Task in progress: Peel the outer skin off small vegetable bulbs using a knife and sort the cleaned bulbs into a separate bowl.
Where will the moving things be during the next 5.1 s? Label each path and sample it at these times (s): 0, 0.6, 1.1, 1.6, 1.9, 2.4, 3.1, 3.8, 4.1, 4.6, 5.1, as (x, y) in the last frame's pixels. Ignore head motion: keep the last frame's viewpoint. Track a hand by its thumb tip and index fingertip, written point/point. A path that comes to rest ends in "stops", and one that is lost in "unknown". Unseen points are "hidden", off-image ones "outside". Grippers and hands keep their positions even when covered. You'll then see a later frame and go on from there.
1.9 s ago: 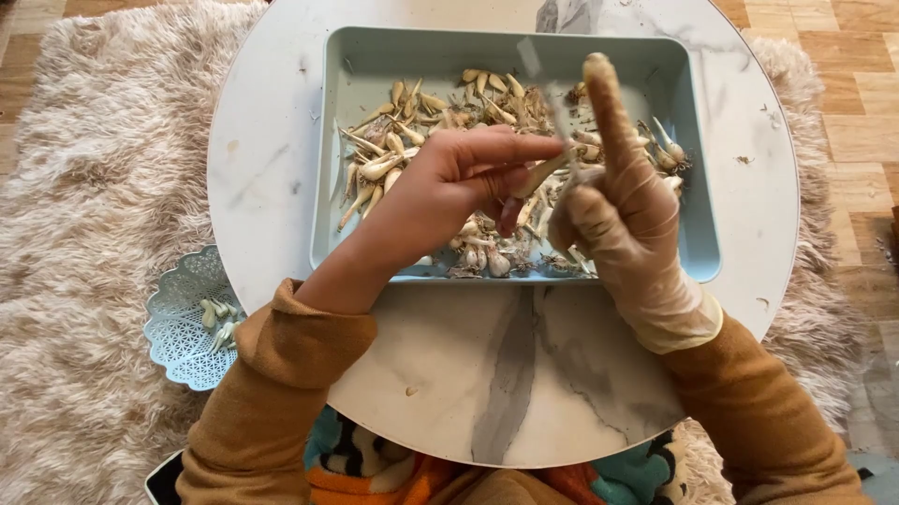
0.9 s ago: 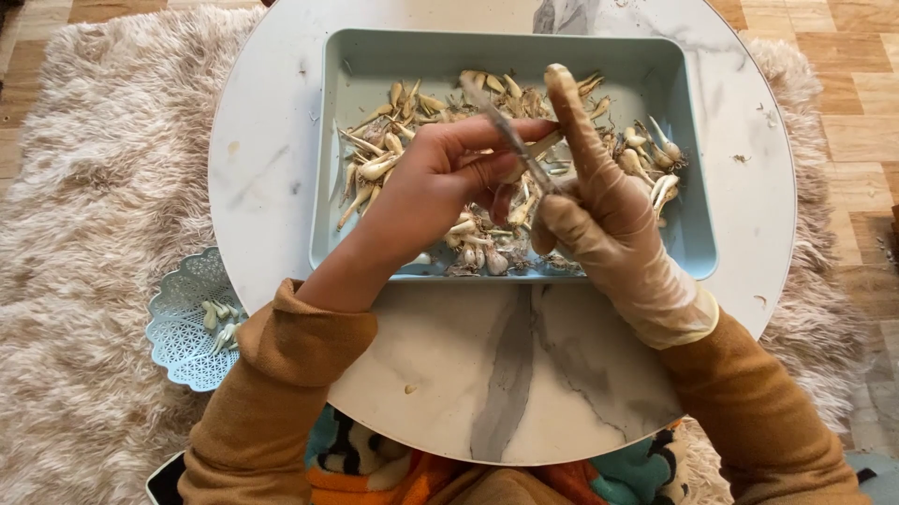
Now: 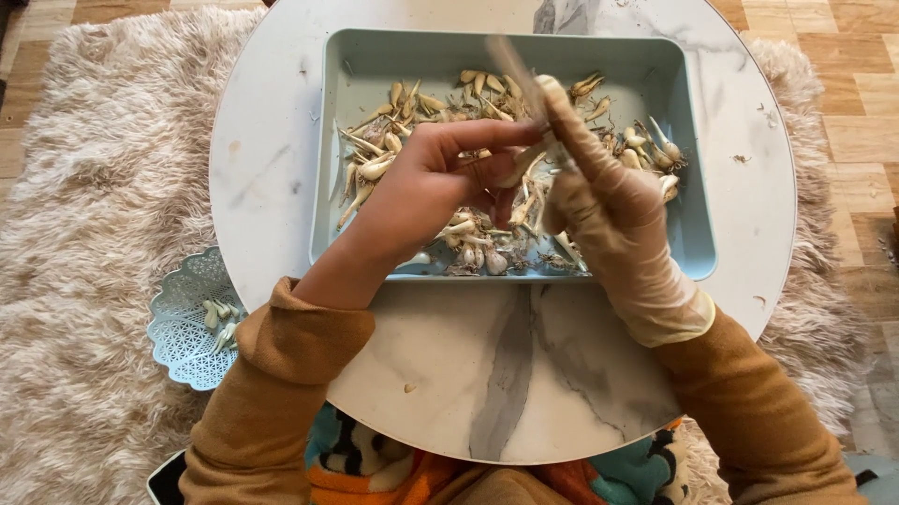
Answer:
small knife with yellow handle: (538, 112) (508, 165) (531, 139) (541, 139) (525, 152) (498, 202) (493, 208) (475, 199) (471, 197) (475, 203) (484, 180)
slender pale bulb with stem: (523, 164) (511, 139) (517, 147) (517, 153) (502, 152) (496, 145) (500, 161) (489, 157) (487, 158) (492, 166) (488, 166)
left hand: (515, 168)/(548, 134) (511, 151)/(523, 136) (504, 137)/(537, 153) (518, 201)/(533, 119) (506, 168)/(520, 113) (494, 136)/(516, 108) (502, 137)/(528, 128) (494, 129)/(517, 119) (494, 124)/(520, 117) (495, 138)/(516, 125) (500, 145)/(514, 137)
right hand: (559, 179)/(562, 105) (541, 227)/(536, 132) (563, 204)/(548, 126) (571, 209)/(559, 120) (558, 213)/(549, 122) (538, 244)/(527, 136) (535, 248)/(522, 153) (522, 244)/(508, 150) (521, 241)/(508, 147) (525, 245)/(509, 156) (525, 217)/(508, 157)

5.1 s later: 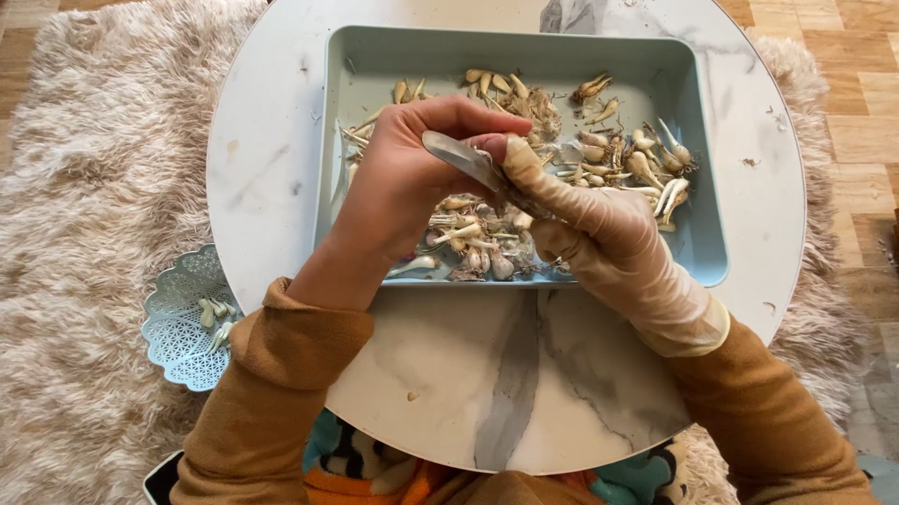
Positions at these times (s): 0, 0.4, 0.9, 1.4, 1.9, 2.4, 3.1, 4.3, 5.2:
small knife with yellow handle: (492, 177) (493, 174) (498, 159) (492, 180) (481, 208) (471, 199) (487, 167) (523, 174) (518, 127)
slender pale bulb with stem: (497, 163) (498, 161) (499, 158) (490, 145) (481, 167) (478, 160) (494, 166) (527, 163) (513, 163)
left hand: (511, 141)/(524, 132) (507, 141)/(508, 147) (502, 127)/(500, 137) (491, 114)/(487, 126) (488, 125)/(457, 136) (487, 121)/(451, 136) (497, 131)/(479, 145) (522, 198)/(528, 174) (513, 183)/(520, 142)
right hand: (534, 216)/(517, 154) (539, 223)/(526, 152) (544, 208)/(526, 136) (536, 219)/(520, 136) (530, 241)/(504, 172) (520, 230)/(491, 165) (532, 217)/(516, 159) (552, 231)/(573, 110) (552, 191)/(546, 131)

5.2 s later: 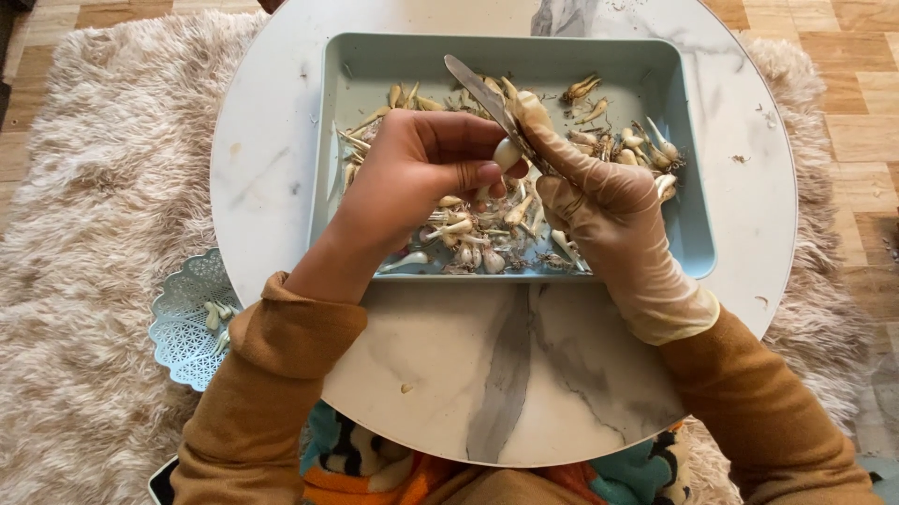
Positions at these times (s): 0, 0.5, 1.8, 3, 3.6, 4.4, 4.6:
small knife with yellow handle: (506, 123) (506, 149) (492, 143) (499, 130) (503, 138) (494, 130) (502, 117)
slender pale bulb with stem: (503, 159) (499, 143) (493, 133) (488, 135) (496, 137) stops
left hand: (503, 177)/(509, 138) (502, 162)/(501, 145) (496, 143)/(490, 113) (492, 140)/(481, 114) (497, 143)/(500, 100) (496, 148)/(502, 111) (493, 151)/(508, 114)
right hand: (539, 184)/(532, 127) (528, 205)/(530, 116) (524, 198)/(514, 115) (542, 181)/(517, 124) (535, 191)/(523, 108) (535, 181)/(514, 115) (541, 176)/(524, 112)

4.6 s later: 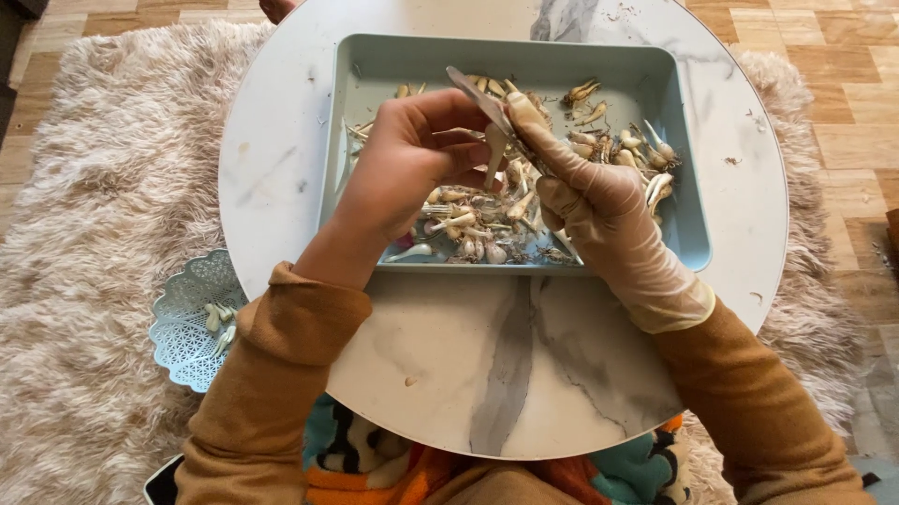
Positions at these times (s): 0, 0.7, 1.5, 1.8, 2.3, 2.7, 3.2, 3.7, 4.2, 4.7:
small knife with yellow handle: (501, 123) (530, 98) (488, 149) (488, 150) (478, 156) (475, 156) (520, 129) (527, 130) (506, 147) (497, 172)
slender pale bulb with stem: (496, 146) (491, 138) (483, 143) (478, 149) (479, 148) (480, 148) (481, 148) (488, 150) (489, 160) (498, 175)
left hand: (493, 156)/(507, 121) (491, 146)/(511, 113) (476, 142)/(504, 143) (470, 147)/(499, 136) (481, 154)/(493, 169) (479, 162)/(494, 167) (474, 157)/(509, 133) (495, 170)/(502, 131) (498, 171)/(498, 145) (511, 192)/(508, 194)
right hand: (539, 179)/(523, 119) (557, 162)/(552, 99) (523, 197)/(509, 132) (524, 194)/(504, 131) (518, 198)/(506, 152) (516, 194)/(509, 160) (545, 188)/(537, 146) (549, 188)/(545, 111) (538, 208)/(525, 127) (543, 221)/(540, 189)

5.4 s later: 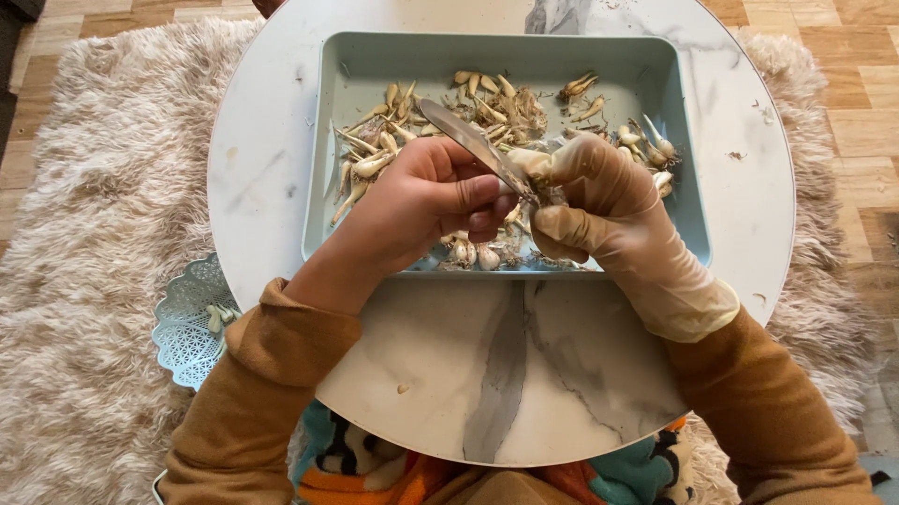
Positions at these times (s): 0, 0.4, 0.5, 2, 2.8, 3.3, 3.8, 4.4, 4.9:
small knife with yellow handle: (494, 160) (543, 106) (516, 126) (497, 137) (510, 143) (506, 145) (473, 210) (454, 217) (498, 163)
slender pale bulb with stem: (503, 188) (372, 72) (255, 64) hidden hidden hidden hidden hidden hidden
small pale bulb with short stem: hidden hidden hidden hidden (517, 201) (465, 158) (452, 157) (460, 174) (459, 180)
left hand: (501, 186)/(508, 198) (359, 104)/(366, 82) (259, 82)/(249, 64) (407, 232)/(424, 230) (495, 204)/(516, 188) (468, 173)/(476, 150) (458, 158)/(456, 135) (463, 171)/(448, 162) (460, 163)/(444, 162)
right hand: (543, 218)/(548, 189) (556, 177)/(578, 157) (542, 188)/(555, 155) (521, 199)/(510, 131) (510, 221)/(517, 200) (507, 224)/(518, 198) (520, 244)/(490, 154) (500, 248)/(461, 199) (541, 219)/(512, 143)

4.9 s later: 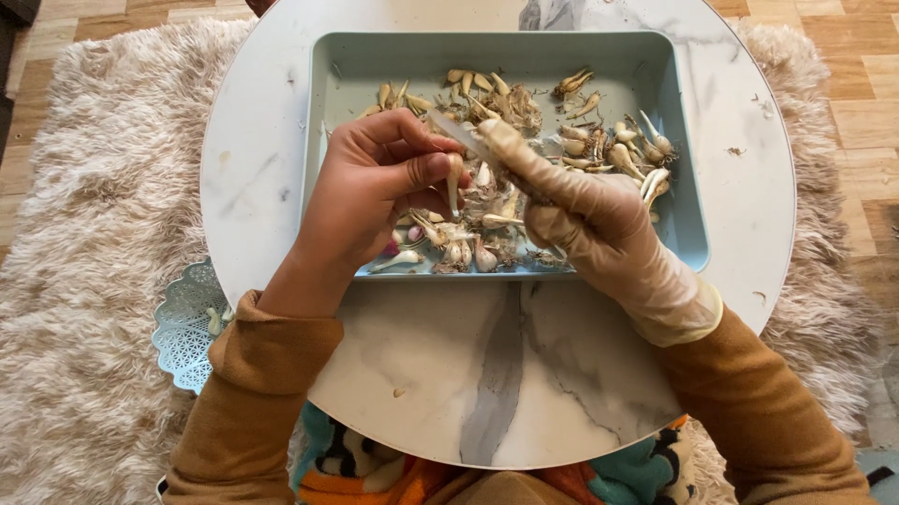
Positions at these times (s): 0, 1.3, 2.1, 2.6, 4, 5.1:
small knife with yellow handle: (492, 160) (464, 204) (480, 160) (477, 170) (475, 182) (481, 181)
small pale bulb with short stem: (454, 177) (458, 169) (466, 167) (467, 161) hidden hidden
left hand: (454, 160)/(438, 160) (451, 161)/(442, 152) (471, 184)/(464, 161) (472, 177)/(465, 147) (481, 196)/(468, 169) (489, 201)/(464, 186)
right hand: (535, 216)/(506, 138) (503, 236)/(483, 139) (520, 203)/(501, 124) (517, 214)/(486, 138) (517, 225)/(487, 149) (526, 228)/(484, 161)

